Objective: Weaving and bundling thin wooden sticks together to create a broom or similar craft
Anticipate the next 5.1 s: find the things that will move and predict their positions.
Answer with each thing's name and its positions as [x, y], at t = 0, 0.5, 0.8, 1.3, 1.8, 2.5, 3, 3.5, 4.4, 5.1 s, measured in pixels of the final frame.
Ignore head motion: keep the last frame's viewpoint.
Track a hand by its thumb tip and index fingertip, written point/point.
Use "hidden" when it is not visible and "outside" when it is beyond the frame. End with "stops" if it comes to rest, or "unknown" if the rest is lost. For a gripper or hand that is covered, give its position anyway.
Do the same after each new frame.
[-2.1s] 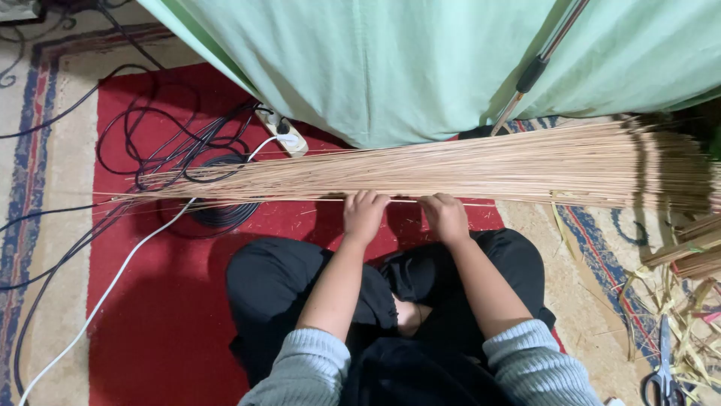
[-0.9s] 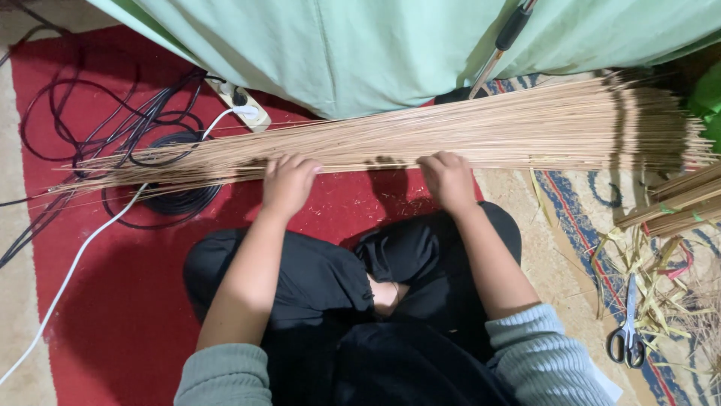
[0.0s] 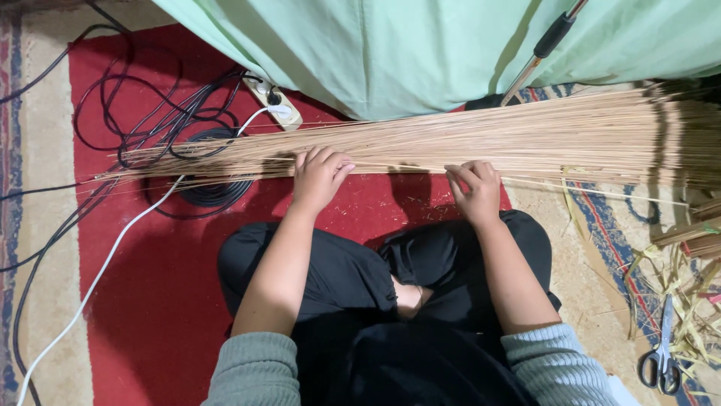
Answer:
thin wooden stick: [406, 166] [406, 164] [394, 164] [382, 158] [390, 166] [397, 112] [416, 154] [452, 129] [372, 161] [342, 182]
left hand: [350, 169]/[348, 162] [350, 165]/[350, 160] [348, 164]/[348, 161] [372, 169]/[365, 167] [365, 176]/[357, 171] [344, 143]/[350, 139] [357, 156]/[358, 153] [366, 155]/[372, 150] [351, 165]/[355, 162] [340, 185]/[348, 188]
right hand: [448, 175]/[448, 171] [450, 174]/[448, 168] [448, 174]/[447, 169] [439, 179]/[436, 174] [429, 170]/[432, 167] [408, 107]/[413, 101] [446, 158]/[441, 154] [470, 129]/[464, 124] [450, 161]/[448, 154] [474, 165]/[475, 165]

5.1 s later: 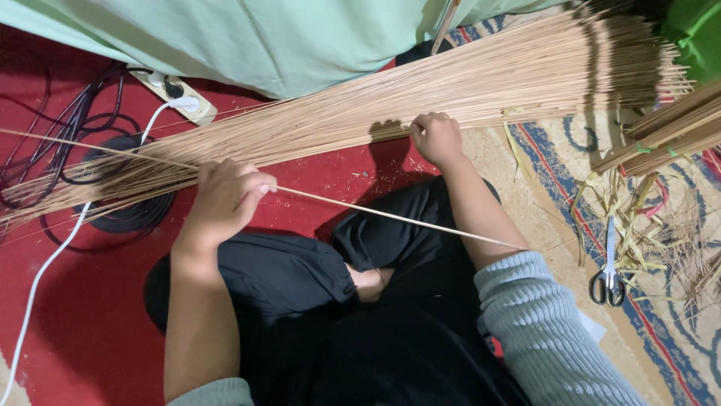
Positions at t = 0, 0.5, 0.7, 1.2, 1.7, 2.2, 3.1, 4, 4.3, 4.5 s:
thin wooden stick: [265, 185] [279, 194] [289, 197] [408, 213] [360, 165] [347, 164] [279, 159] [232, 166] [236, 102] [217, 98]
left hand: [263, 190]/[275, 189] [297, 201]/[303, 203] [306, 206]/[313, 206] [399, 223]/[394, 213] [369, 172]/[350, 163] [392, 143]/[398, 130] [336, 163]/[329, 159] [525, 318]/[509, 279] [544, 338]/[546, 330] [510, 354]/[498, 363]
right hand: [414, 128]/[415, 127] [407, 127]/[408, 126] [403, 126]/[403, 125] [399, 128]/[397, 122] [380, 138]/[380, 133] [400, 128]/[398, 122] [365, 148]/[359, 141] [390, 133]/[389, 130] [403, 122]/[404, 119] [404, 120]/[405, 120]

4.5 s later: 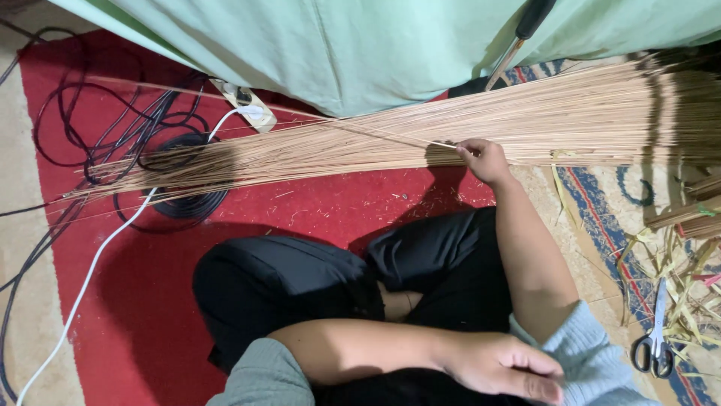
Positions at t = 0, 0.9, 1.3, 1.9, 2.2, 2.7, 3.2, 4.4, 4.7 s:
thin wooden stick: [287, 109] [281, 179] [290, 180] [347, 180] [361, 170] [397, 175] [407, 167] [399, 177] [400, 180]
left hand: [556, 395]/[540, 403] [325, 182]/[322, 185] [346, 181]/[343, 179] [367, 183]/[365, 182] [339, 176]/[335, 174] [343, 179]/[340, 177] [317, 175]/[317, 172] [347, 181]/[348, 176] [340, 176]/[342, 174]
right hand: [457, 148]/[458, 149] [465, 178]/[468, 175] [441, 177]/[432, 170] [417, 183]/[414, 181] [447, 174]/[444, 166] [431, 184]/[425, 174] [451, 172]/[448, 166] [432, 184]/[427, 176] [431, 185]/[426, 178]

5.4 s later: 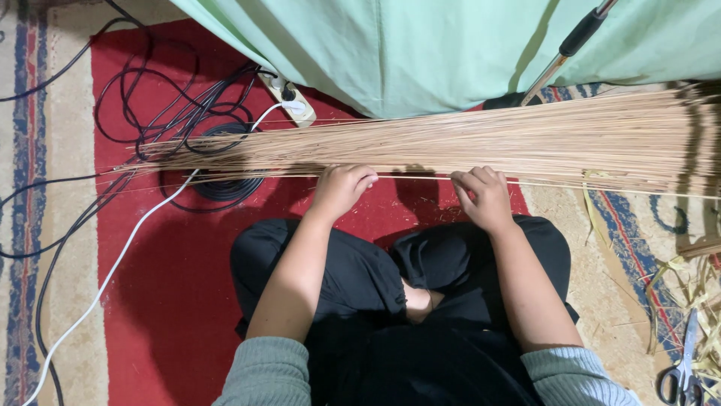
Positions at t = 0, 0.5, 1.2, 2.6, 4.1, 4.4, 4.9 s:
left hand: [373, 179]/[375, 176] [369, 175]/[365, 183] [347, 176]/[345, 175] [359, 181]/[358, 178] [365, 176]/[368, 172] [366, 180]/[369, 178] [364, 175]/[367, 176]

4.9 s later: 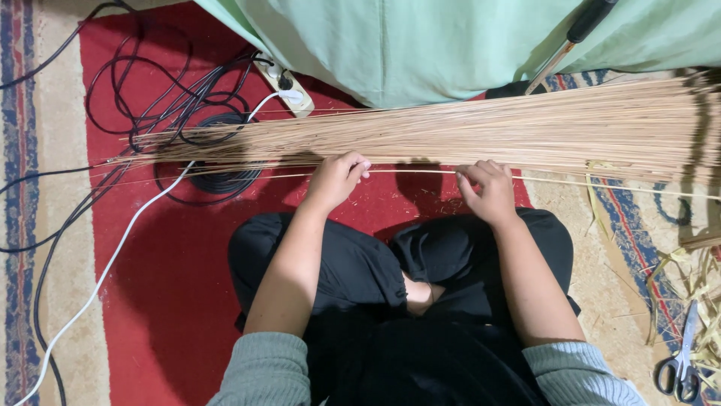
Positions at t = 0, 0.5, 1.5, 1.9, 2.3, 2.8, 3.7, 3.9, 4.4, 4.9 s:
left hand: [363, 166]/[367, 168] [363, 176]/[364, 171] [370, 172]/[365, 172] [367, 164]/[374, 161] [372, 181]/[370, 176] [370, 180]/[369, 181] [372, 175]/[369, 176] [380, 184]/[376, 176] [372, 170]/[369, 176] [370, 178]/[373, 180]
right hand: [458, 177]/[457, 173] [460, 177]/[459, 176] [459, 182]/[463, 190] [458, 183]/[462, 186] [458, 183]/[460, 185] [460, 180]/[462, 181] [450, 180]/[451, 177] [454, 178]/[456, 176] stops

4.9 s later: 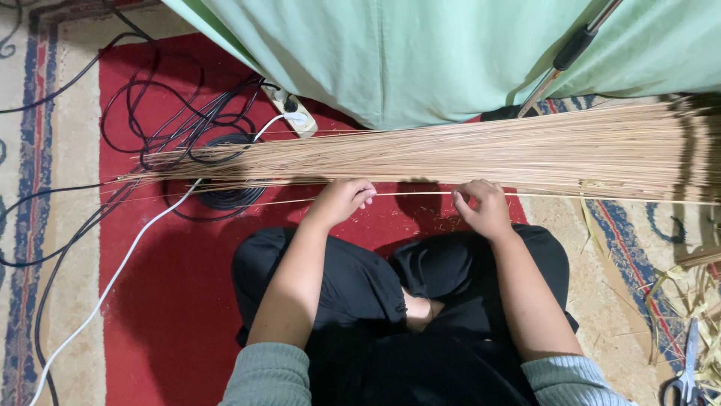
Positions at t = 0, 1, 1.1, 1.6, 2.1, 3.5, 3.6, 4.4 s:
thin wooden stick: [428, 193] [433, 192] [434, 193] [467, 194] [471, 194] [438, 192] stops
left hand: [371, 194]/[374, 196] [361, 195]/[358, 196] [361, 196]/[358, 196] [359, 200]/[357, 198] [358, 205]/[356, 201] [356, 185]/[361, 187] [356, 187]/[361, 192] [361, 194]/[366, 197]

